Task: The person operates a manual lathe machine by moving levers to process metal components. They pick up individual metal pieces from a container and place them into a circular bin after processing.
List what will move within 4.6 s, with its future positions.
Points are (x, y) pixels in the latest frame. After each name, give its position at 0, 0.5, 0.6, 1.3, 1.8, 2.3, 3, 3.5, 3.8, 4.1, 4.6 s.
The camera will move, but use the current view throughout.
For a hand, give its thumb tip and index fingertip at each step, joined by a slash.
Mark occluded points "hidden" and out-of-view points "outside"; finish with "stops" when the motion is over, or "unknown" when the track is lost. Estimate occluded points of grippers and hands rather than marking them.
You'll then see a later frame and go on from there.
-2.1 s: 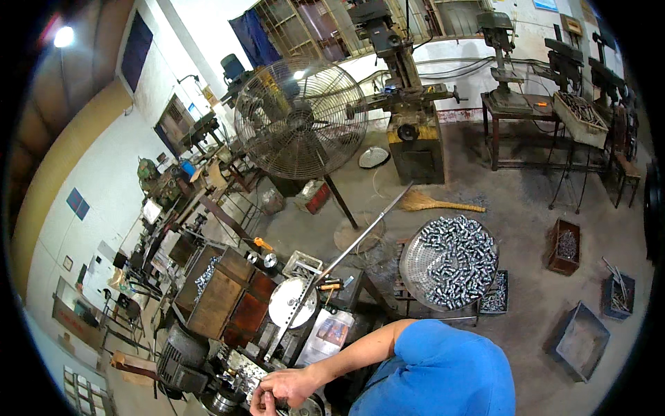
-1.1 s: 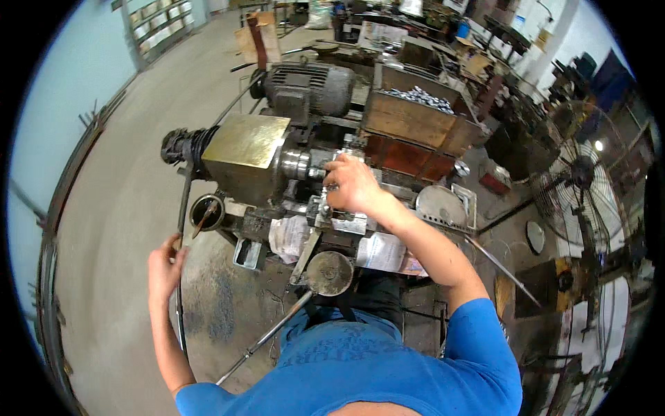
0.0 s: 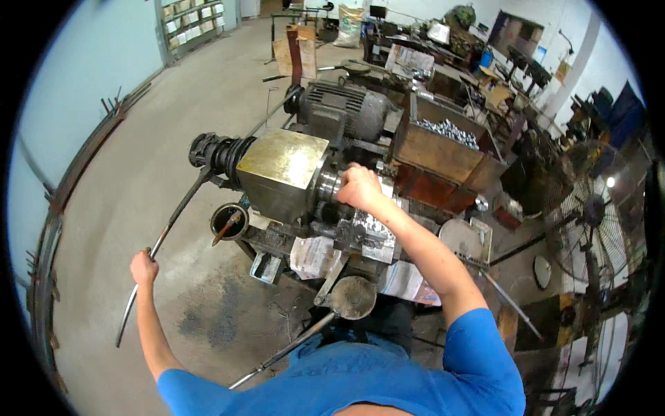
long curved dark clamping lever: (158, 244) (163, 251) (163, 251) (163, 251) (163, 251) (163, 251) (163, 251) (185, 262) (186, 244) (169, 248) (170, 226)
long steel feed lever with large disc: (509, 298) (509, 298) (515, 306) (464, 339) (482, 329) (512, 301) stops
metal lathe tool carriage: (372, 220) (372, 220) (375, 217) (361, 214) (353, 215) (356, 220) (378, 219) stops
short black switch handle: hidden (247, 257) (245, 253) (248, 262) (250, 263) (258, 263) hidden hidden hidden (285, 272) (285, 272)
small shiny metal piece: hidden (344, 194) (344, 194) (344, 194) (344, 194) (344, 194) (394, 161) (435, 136) (459, 121) hidden hidden
left hand: (149, 259)/(149, 252) (250, 271)/(247, 265) (248, 265)/(245, 260) (234, 291)/(231, 286) (252, 271)/(246, 259) (258, 272)/(251, 266) (158, 232)/(152, 226) (196, 278)/(189, 278) (200, 257)/(198, 255) (186, 257)/(186, 256) (179, 246)/(182, 246)
right hand: (344, 192)/(347, 187) (477, 267)/(477, 259) (493, 278)/(497, 268) (459, 351)/(468, 348) (484, 334)/(490, 333) (506, 301)/(515, 296) (345, 211)/(345, 203) (355, 204)/(358, 197) (443, 154)/(450, 126) (500, 278)/(506, 264) (459, 374)/(462, 372)

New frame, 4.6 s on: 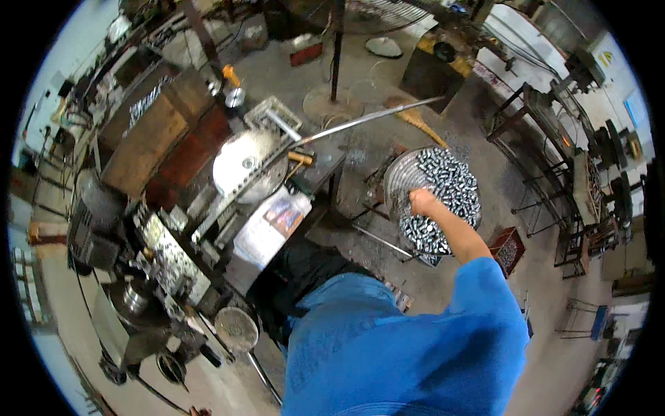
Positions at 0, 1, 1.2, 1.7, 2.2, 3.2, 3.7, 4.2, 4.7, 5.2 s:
long curved dark clamping lever: (177, 408) (185, 401) (186, 400) (210, 408) (217, 411) outside stops
long steel feed lever with large disc: (374, 115) (374, 115) (374, 115) (374, 115) (374, 115) (374, 115) (373, 122) (370, 195) (378, 162) (370, 111)
metal lathe tool carriage: (173, 260) (173, 260) (173, 260) (173, 260) (173, 260) (173, 260) (191, 241) (180, 254) (185, 257) (197, 244)
small shiny metal piece: hidden (287, 182) (215, 230) hidden hidden (150, 277) stops
left hand: (189, 412)/(192, 407) (181, 384)/(169, 383) (200, 403)/(190, 404) outside outside (223, 357)/(218, 357) (231, 375)/(224, 375) (246, 380)/(241, 378) (217, 362)/(208, 362) (224, 354)/(218, 358)
right hand: (416, 208)/(416, 202) (302, 195)/(298, 189) (238, 246)/(222, 240) (160, 277)/(157, 271) (152, 284)/(151, 276) (252, 175)/(245, 168) (382, 132)/(380, 118) (385, 214)/(388, 200) (385, 165)/(389, 156) (364, 118)/(364, 100)

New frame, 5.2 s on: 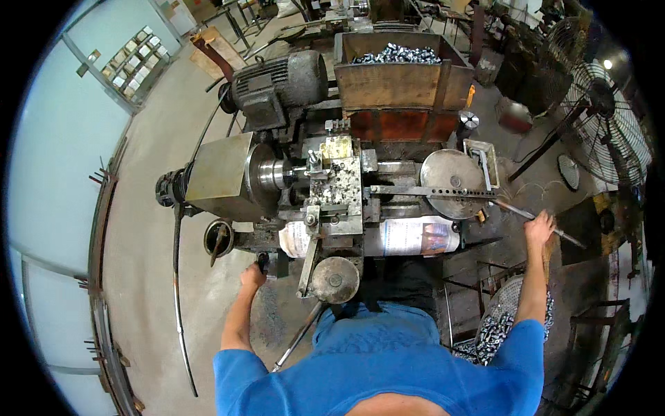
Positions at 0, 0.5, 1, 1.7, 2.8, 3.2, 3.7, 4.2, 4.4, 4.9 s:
long curved dark clamping lever: (176, 286) (176, 286) (202, 289) (193, 280) (182, 277) (198, 291) (198, 291) (198, 291) (187, 290) (200, 304)
small shiny metal piece: hidden hidden hidden hidden hidden (370, 238) (296, 249) (313, 228) (292, 164) hidden
left hand: (263, 274)/(255, 272) (236, 274)/(231, 266) (207, 298)/(198, 303) (203, 285)/(203, 284) (195, 284)/(193, 282) (265, 246)/(275, 241) (295, 253)/(305, 246) (275, 272)/(269, 251) (203, 290)/(191, 276) (216, 318)/(209, 321)
right hand: (531, 220)/(541, 207) (382, 204)/(375, 179) (300, 189)/(301, 181) (446, 196)/(442, 173) (505, 300)/(512, 299) (396, 280)/(388, 259) (328, 289)/(328, 281) (322, 251)/(313, 235) (303, 191)/(303, 183) (298, 185)/(299, 175)

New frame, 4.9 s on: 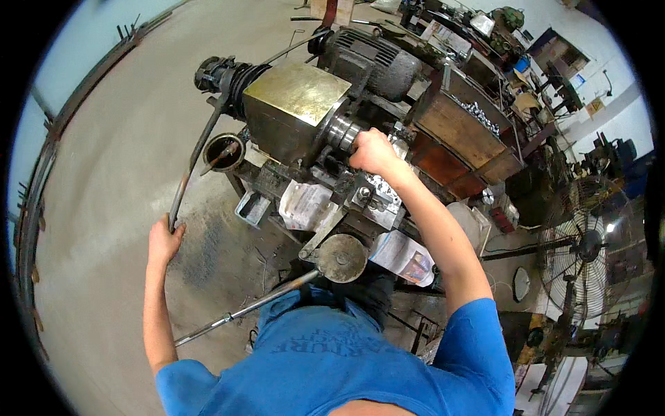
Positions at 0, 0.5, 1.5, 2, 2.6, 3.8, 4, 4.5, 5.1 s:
long curved dark clamping lever: (177, 203) (135, 179) (150, 178) (150, 178) (150, 178) (150, 178) (175, 185) (183, 178) (168, 151)
long steel feed lever with large disc: hidden hidden (486, 310) (443, 333) (483, 309) (494, 305) stops
metal lathe tool carriage: (381, 192) (381, 192) (354, 174) (352, 172) (346, 171) (386, 180) stops
small shiny metal piece: hidden hidden (346, 143) (346, 143) (346, 143) hidden hidden (488, 92) hidden
left hand: (183, 226)/(172, 226) (125, 189)/(125, 187) (221, 216)/(217, 207) (216, 233)/(214, 226) (228, 202)/(224, 191) (156, 163)/(149, 160) (185, 208)/(170, 208) (191, 192)/(190, 191) (167, 181)/(166, 185)
right hand: (359, 156)/(362, 149) (358, 135)/(365, 135) (480, 320)/(490, 313) (432, 344)/(444, 341) (481, 315)/(494, 312) (357, 165)/(358, 156) (349, 163)/(348, 155) (466, 121)/(479, 97) (431, 356)/(436, 359)

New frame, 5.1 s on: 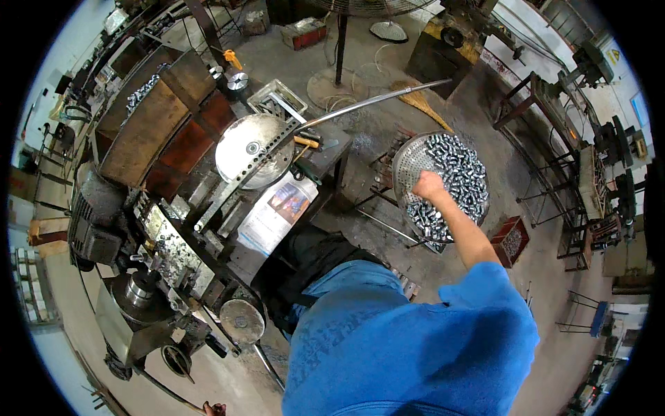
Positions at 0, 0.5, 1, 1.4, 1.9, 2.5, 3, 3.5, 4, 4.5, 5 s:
long curved dark clamping lever: (182, 400) (190, 406) outside outside (206, 415) outside outside stops
long steel feed lever with large disc: (379, 99) (379, 99) (379, 99) (379, 99) (379, 99) (379, 99) (379, 99) (375, 101) (387, 167) (378, 181) (367, 100)
metal lathe tool carriage: (177, 253) (177, 253) (177, 253) (177, 253) (177, 253) (177, 253) (177, 253) (195, 235) (186, 244) (184, 249) (191, 239)
small shiny metal piece: hidden hidden (210, 292) (182, 315) (149, 265) stops
left hand: (203, 406)/(209, 403) (205, 403)/(206, 402) (188, 305)/(199, 292) (183, 320)/(195, 323) outside outside (228, 347)/(218, 351) (236, 353)/(214, 352) (261, 359)/(257, 356) (254, 362)/(251, 360) (215, 346)/(207, 346)
right hand: (415, 188)/(422, 180) (415, 188)/(421, 182) (246, 298)/(220, 300) (213, 328)/(195, 322) (163, 272)/(159, 266) (146, 282)/(146, 273) (212, 185)/(207, 180) (365, 110)/(359, 94) (390, 178)/(394, 164) (382, 192)/(388, 179) (359, 118)/(355, 92)

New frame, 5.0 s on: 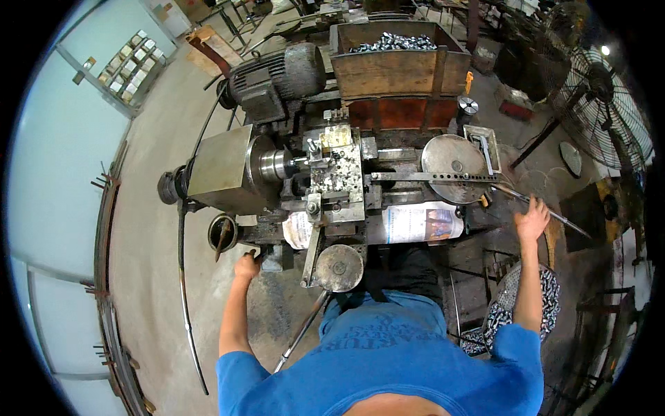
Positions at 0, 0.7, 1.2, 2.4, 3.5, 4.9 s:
long curved dark clamping lever: (183, 286) (183, 286) (199, 286) (202, 275) (195, 273) (193, 302)
small shiny metal piece: (295, 163) (295, 163) hidden (363, 43) hidden hidden
left hand: (261, 258)/(254, 251) (266, 271)/(260, 266) (214, 297)/(205, 300) (213, 282)/(213, 282) (207, 278)/(207, 278) (348, 231)/(368, 242)
right hand: (523, 214)/(535, 194) (411, 183)/(406, 160) (303, 182)/(301, 177) (372, 100)/(364, 73) (512, 307)/(516, 306) (393, 272)/(373, 248)

